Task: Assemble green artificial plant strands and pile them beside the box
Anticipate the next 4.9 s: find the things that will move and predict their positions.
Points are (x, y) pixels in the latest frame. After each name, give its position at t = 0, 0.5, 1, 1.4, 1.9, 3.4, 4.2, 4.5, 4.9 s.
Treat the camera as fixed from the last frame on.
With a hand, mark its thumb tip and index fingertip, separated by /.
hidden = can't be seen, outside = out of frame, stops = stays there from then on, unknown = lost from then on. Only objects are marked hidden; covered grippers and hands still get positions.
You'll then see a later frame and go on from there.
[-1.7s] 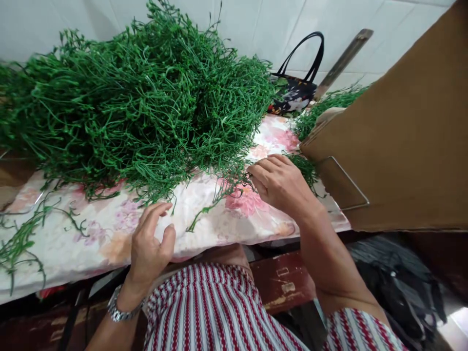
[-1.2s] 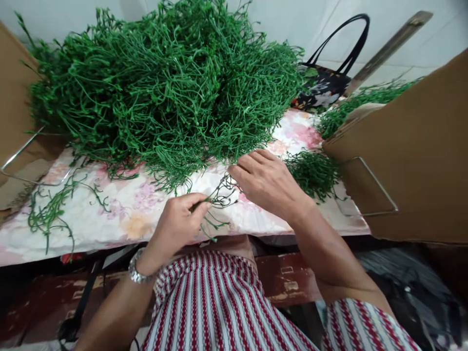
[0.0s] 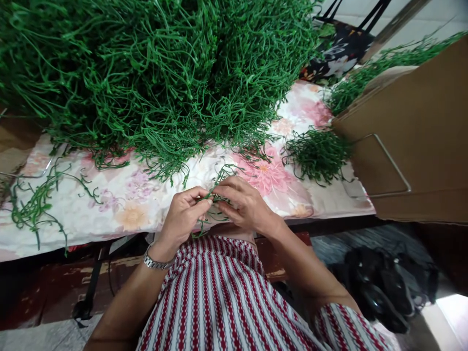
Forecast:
green artificial plant sprig: (214, 198) (218, 201) (217, 201) (220, 204) (223, 208) (227, 191) (232, 192) (235, 193) (232, 212)
left hand: (213, 199)/(212, 203) (217, 204)/(219, 202) (215, 205)/(213, 210) (217, 210)/(216, 215) (218, 202)/(213, 199) (218, 205)/(212, 214) (230, 202)/(228, 215) (223, 208)/(214, 220) (228, 222)/(214, 239)
right hand: (218, 201)/(211, 193) (220, 205)/(219, 205) (222, 208)/(217, 205) (223, 210)/(227, 218) (226, 207)/(221, 215) (227, 208)/(231, 211) (225, 211)/(225, 203) (229, 208)/(228, 209) (233, 226)/(233, 228)

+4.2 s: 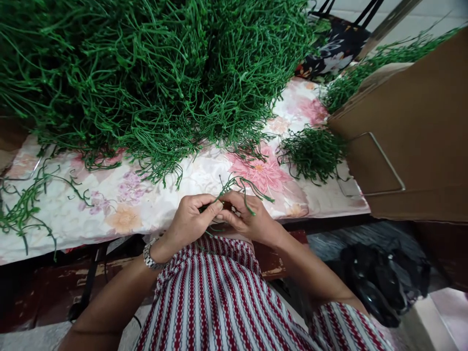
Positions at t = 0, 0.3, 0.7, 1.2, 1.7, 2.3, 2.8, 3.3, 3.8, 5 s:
green artificial plant sprig: (225, 193) (228, 194) (224, 213) (220, 193) (218, 194) (219, 196) (218, 200) (217, 218) (215, 218) (208, 189)
left hand: (222, 203)/(221, 216) (216, 209)/(207, 221) (220, 223)/(206, 241) (215, 199)/(223, 206) (209, 183)/(223, 172) (210, 201)/(215, 200) (219, 208)/(217, 209) (221, 231)/(200, 235) (215, 232)/(198, 238) (216, 189)/(212, 200)
right hand: (218, 212)/(218, 204) (222, 209)/(222, 210) (224, 228)/(226, 230) (233, 200)/(228, 208) (212, 213)/(211, 201) (222, 201)/(224, 204) (217, 209)/(220, 211) (218, 230)/(222, 233) (218, 233)/(225, 237) (210, 208)/(215, 211)

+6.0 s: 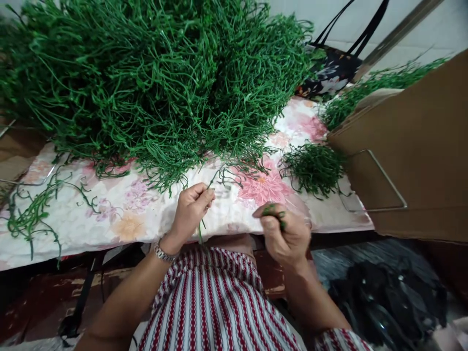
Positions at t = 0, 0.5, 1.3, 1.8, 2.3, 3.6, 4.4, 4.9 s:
green artificial plant sprig: (209, 187) (222, 201) (221, 203) (213, 206) (213, 202) (175, 247) hidden hidden
small bunch of green plant tips: (273, 214) (242, 207) (231, 215) (246, 201) (262, 187) hidden hidden hidden
left hand: (216, 189)/(213, 201) (221, 211)/(220, 214) (218, 202)/(215, 206) (212, 204)/(208, 204) (201, 202)/(196, 212) (159, 216)/(163, 209) unknown
right hand: (260, 211)/(254, 216) (231, 203)/(230, 200) (223, 214)/(218, 214) (226, 217)/(219, 219) (263, 190)/(257, 193) (334, 154)/(346, 152) (292, 156)/(293, 149) (240, 125)/(239, 118)

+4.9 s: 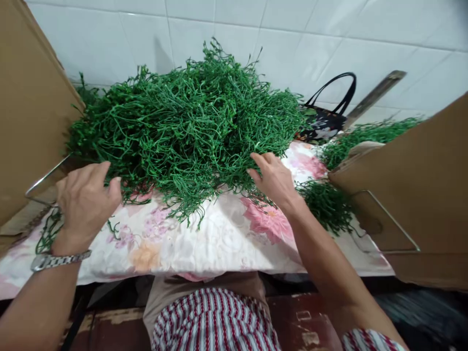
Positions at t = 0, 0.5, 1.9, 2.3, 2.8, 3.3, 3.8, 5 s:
branched green artificial plant sprig: hidden hidden (187, 228) (198, 256) (133, 206) (142, 244) (167, 254) (183, 246)
left hand: (118, 180)/(112, 165) (95, 199)/(92, 186) (177, 250)/(176, 238) (183, 268)/(186, 260) (129, 223)/(117, 222) (117, 224)/(109, 223) (155, 231)/(161, 218) (178, 235)/(185, 226)
right hand: (251, 169)/(250, 163) (256, 200)/(254, 205) (247, 209)/(245, 204) (226, 186)/(221, 182) (266, 181)/(267, 186) (270, 181)/(262, 176) (202, 234)/(189, 230) (210, 250)/(213, 257)

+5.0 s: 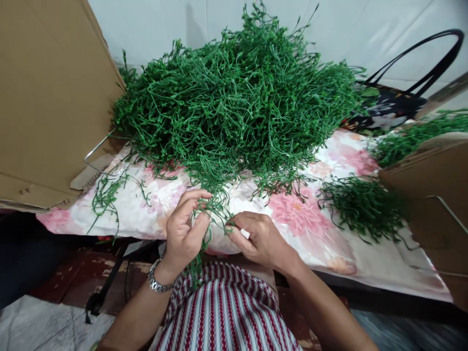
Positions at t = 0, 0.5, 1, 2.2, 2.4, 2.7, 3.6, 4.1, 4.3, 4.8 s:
branched green artificial plant sprig: (208, 219) (229, 231) (230, 240) (229, 259) (222, 276) (221, 267) (218, 241) (233, 240) (208, 244) (202, 239)
left hand: (205, 209)/(212, 202) (231, 216)/(232, 222) (235, 220)/(230, 228) (248, 231)/(238, 241) (241, 248)/(229, 255) (231, 269)/(224, 282) (230, 197)/(228, 208) (221, 205)/(231, 214) (202, 224)/(208, 208) (205, 224)/(206, 239)
right hand: (232, 228)/(235, 236) (232, 223)/(229, 210) (242, 222)/(239, 222) (240, 238)/(244, 237) (243, 251)/(250, 257) (245, 274)/(254, 283) (354, 200)/(376, 186) (220, 212)/(218, 204) (221, 209)/(220, 206) (215, 209)/(211, 202)

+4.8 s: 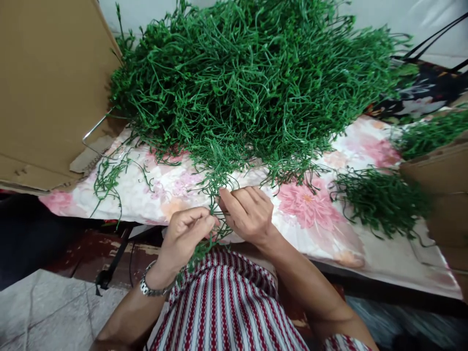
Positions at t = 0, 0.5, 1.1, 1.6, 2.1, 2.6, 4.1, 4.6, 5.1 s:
branched green artificial plant sprig: (208, 229) (205, 220) (214, 216) (222, 226) (230, 232) (223, 225) (228, 227) (233, 243) (219, 238)
left hand: (212, 214)/(213, 229) (205, 214)/(203, 216) (215, 217)/(212, 226) (217, 229)/(218, 237) (224, 233)/(223, 244) (231, 231)/(224, 233) (234, 209)/(237, 214) (223, 199)/(234, 211) (209, 188)/(217, 197)
right hand: (222, 198)/(219, 191) (234, 209)/(230, 196) (220, 223)/(214, 209) (224, 234)/(225, 239) (236, 237)/(234, 242) (231, 230)/(228, 229) (235, 228)/(237, 238) (237, 250)/(242, 259) (251, 270)/(253, 281)

